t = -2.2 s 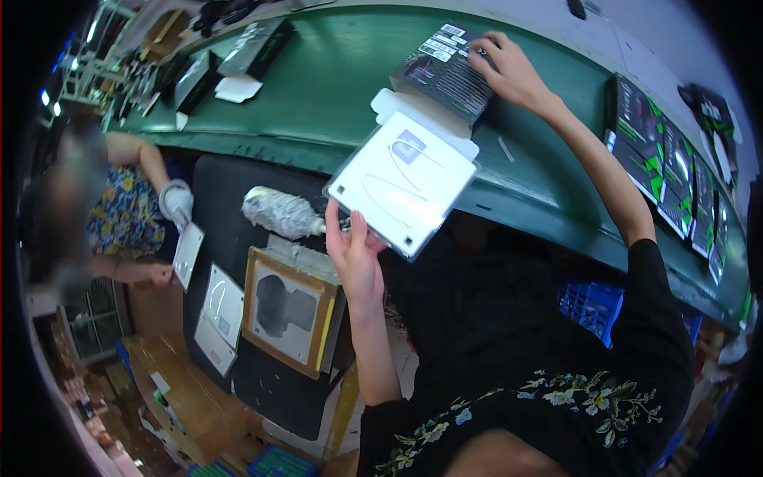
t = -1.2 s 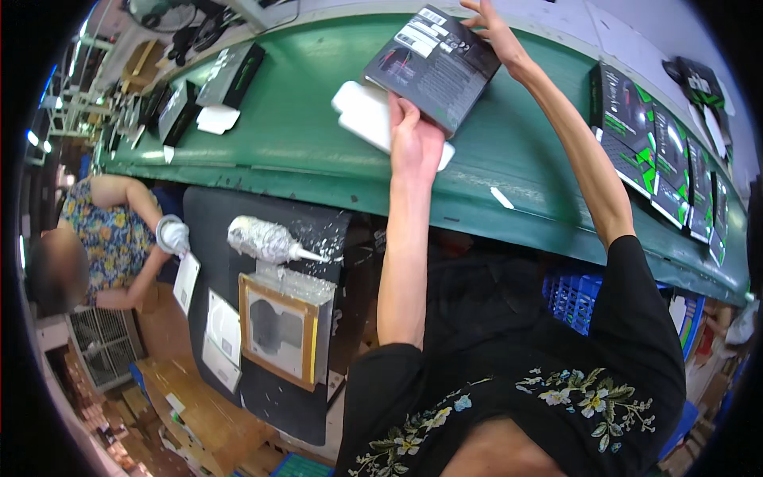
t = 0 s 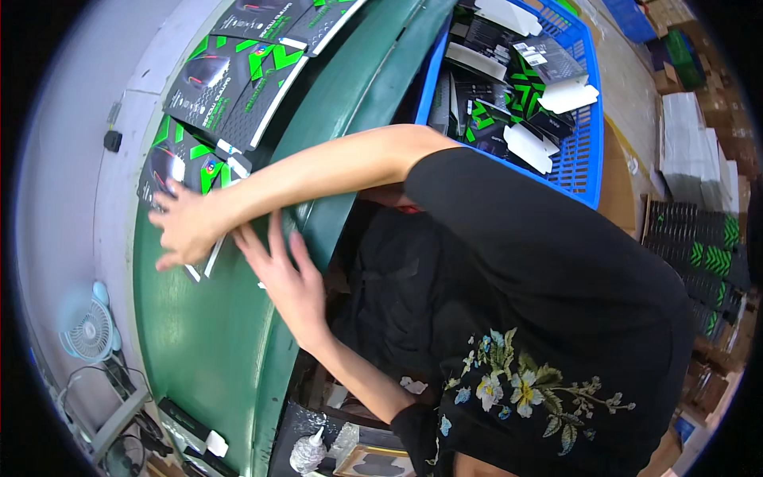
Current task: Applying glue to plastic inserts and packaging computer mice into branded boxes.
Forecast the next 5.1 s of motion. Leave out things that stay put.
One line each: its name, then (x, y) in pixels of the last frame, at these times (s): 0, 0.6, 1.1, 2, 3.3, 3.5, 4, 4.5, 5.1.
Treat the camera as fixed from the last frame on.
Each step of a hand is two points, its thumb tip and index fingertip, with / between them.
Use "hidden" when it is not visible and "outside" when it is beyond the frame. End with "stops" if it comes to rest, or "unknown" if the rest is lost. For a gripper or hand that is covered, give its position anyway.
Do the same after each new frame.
wrapped glue bottle: (309, 453) (309, 453) (309, 453) (299, 468) (311, 474) (303, 449) (308, 457) stops
white plastic insert: outside outside outside (384, 450) (405, 454) (404, 457) (255, 361) hidden hidden
black and green mouse box: (185, 179) (171, 222) stops
black and green mouse box: hidden hidden (185, 39) (168, 297) (168, 297) (168, 297) (171, 292) (175, 332) (167, 273)
left hand: (287, 235)/(269, 212) (332, 439)/(317, 434) outside/(298, 476) outside/(406, 475) outside outside (279, 379)/(266, 375) (200, 313)/(193, 310) (239, 224)/(220, 209)
right hand: (164, 269)/(173, 241) (490, 56)/(491, 46) (178, 81)/(135, 120) (307, 476)/(291, 460) outside/(312, 469) (314, 464)/(288, 449) (138, 252)/(139, 227) (137, 251)/(155, 232) (121, 176)/(143, 156)

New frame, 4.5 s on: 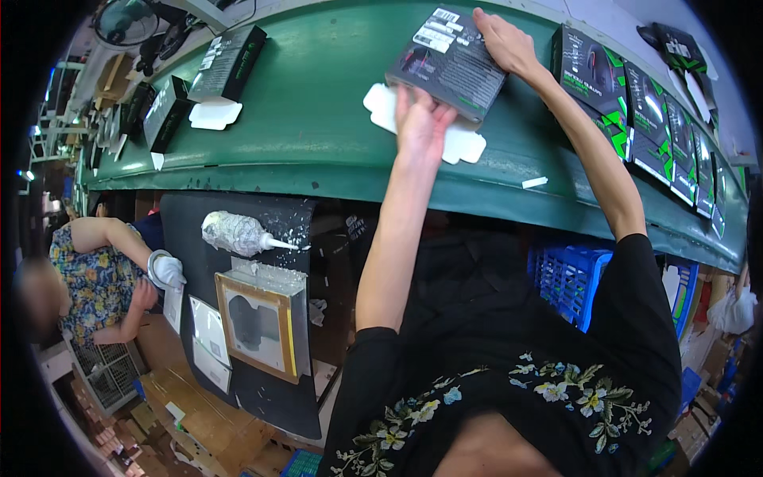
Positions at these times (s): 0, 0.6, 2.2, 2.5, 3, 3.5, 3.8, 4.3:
wrapped glue bottle: (237, 234) (237, 234) (237, 234) (237, 234) (240, 222) (202, 328) (202, 304) (197, 294)
white plastic insert: (209, 328) hidden (214, 340) (187, 352) (258, 330) (264, 333) (260, 334) (254, 337)
black and green mouse box: (447, 66) (526, 82) (570, 90) stops
black and green mouse box: hidden hidden (430, 10) (417, 111) stops
left hand: (425, 86)/(412, 73) (524, 128)/(532, 107) (215, 325)/(211, 310) (169, 360)/(162, 360) (247, 357)/(252, 352) (250, 355)/(253, 348) (248, 355)/(250, 348) (246, 364)/(240, 353)
right hand: (476, 13)/(481, 29) (573, 17)/(569, 30) (443, 7)/outside (366, 227)/(359, 180) (231, 235)/(245, 208) (220, 343)/(198, 318) (214, 312)/(199, 288) (186, 284)/(180, 268)

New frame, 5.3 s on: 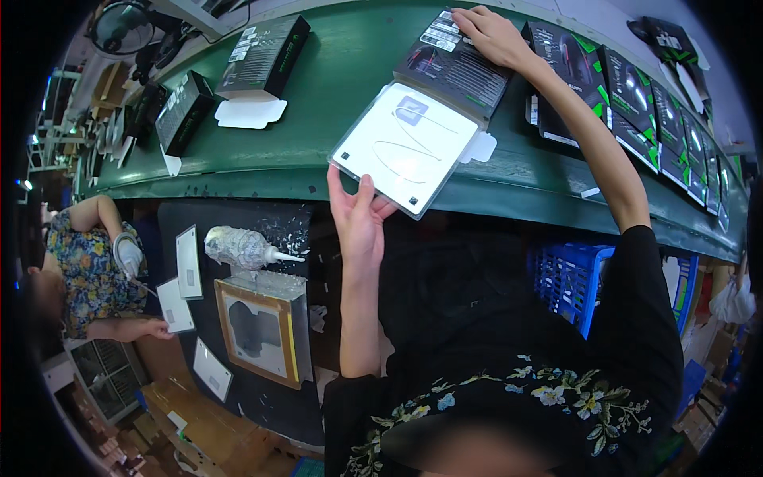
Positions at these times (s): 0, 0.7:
left hand: (366, 176)/(346, 155) (449, 83)/(432, 62)
right hand: (459, 20)/(457, 10) outside

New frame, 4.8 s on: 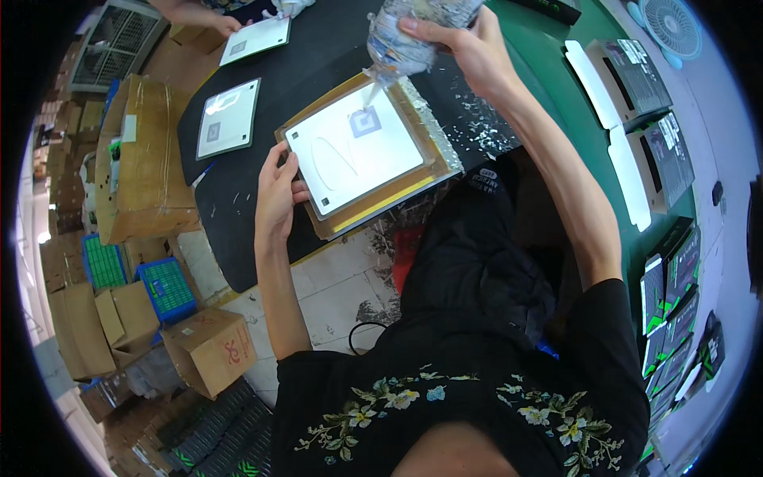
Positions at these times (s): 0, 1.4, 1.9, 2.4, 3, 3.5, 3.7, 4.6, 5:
wrapped glue bottle: (417, 30) (453, 68) (453, 68) (453, 68) (453, 68) (453, 68) (453, 68) (456, 48) (358, 80)
white plastic insert: (354, 147) (614, 178) hidden hidden hidden hidden hidden hidden hidden
white plastic insert: (255, 39) (255, 39) (255, 39) (255, 39) (255, 39) (255, 39) (327, 55) (345, 154) (351, 164)
black and green mouse box: (662, 161) (657, 183) (662, 201) (667, 238) (673, 252) (671, 267) stops
black and green mouse box: hidden hidden hidden hidden (531, 449) (705, 204) (676, 150) (656, 164) (656, 164)
left hand: (294, 153)/(301, 143) (605, 162)/(600, 139) (607, 210)/(627, 192) (603, 247)/(615, 247) (626, 270)/(633, 256) (478, 158)/(510, 152) (347, 48)/(381, 45) (287, 160)/(287, 153) (293, 159)/(298, 153)
right hand: (401, 23)/outside (672, 172)/(672, 163) (708, 179)/(678, 165) (614, 417)/(621, 405) (517, 461)/(527, 465) (700, 188)/(704, 171) (678, 149)/(682, 135) (457, 30)/(455, 25) (350, 103)/(347, 50)

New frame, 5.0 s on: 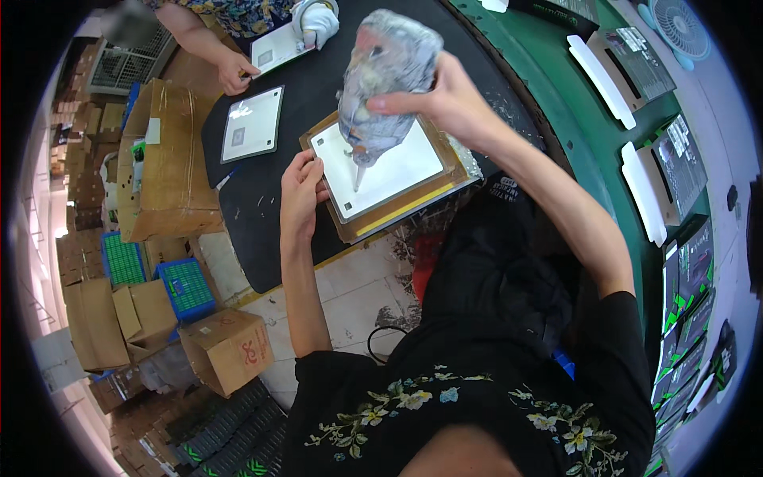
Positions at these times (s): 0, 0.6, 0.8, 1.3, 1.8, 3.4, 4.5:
wrapped glue bottle: (384, 83) (445, 39) (454, 47) (452, 72) stops
white plastic insert: (377, 165) (379, 147) (360, 145) (552, 224) (641, 182) hidden hidden
black and green mouse box: (632, 66) (632, 66) (632, 66) (632, 66) (632, 66) (632, 66) (594, 47)
black and green mouse box: (671, 167) (671, 167) (671, 167) (671, 167) (669, 180) (662, 231) (685, 275)
left hand: (320, 158)/(325, 153) (321, 151)/(326, 141) (302, 157)/(298, 138) (486, 208)/(478, 159) (604, 156)/(593, 129) (633, 279)/(634, 268) (600, 92)/(634, 93)
right hand: (377, 105)/(373, 56) (433, 48)/(437, 19) (444, 35)/(442, 31) (505, 40)/(512, 24) (692, 171)/(691, 157) (538, 414)/(536, 413) unknown

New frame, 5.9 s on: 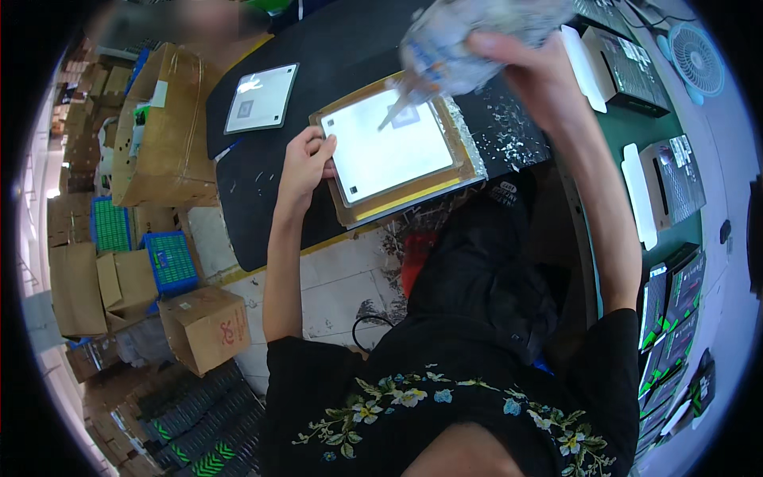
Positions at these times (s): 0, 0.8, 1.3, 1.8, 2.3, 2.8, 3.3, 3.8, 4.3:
wrapped glue bottle: (471, 42) (472, 35) (478, 70) stops
white plastic insert: (387, 143) (386, 137) (351, 166) (617, 212) (640, 197) hidden hidden hidden hidden
black and green mouse box: (670, 181) (670, 181) (670, 181) (672, 192) (674, 200) (692, 225) (675, 253) (658, 266) (682, 259)
left hand: (333, 137)/(335, 139) (331, 135)/(334, 123) (317, 187)/(309, 155) (595, 196)/(592, 171) (641, 185)/(636, 170) (642, 254)/(652, 245) (644, 283)/(657, 276) (600, 308)/(619, 297) (272, 97)/(278, 96)
right hand: (475, 42)/(462, 2) (456, 47)/(457, 19) (458, 59)/(474, 57) (683, 161)/(686, 160) (693, 200)/(689, 195) (721, 210)/(692, 196) (654, 218)/(666, 203) (672, 214)/(682, 212) (489, 87)/(519, 66)

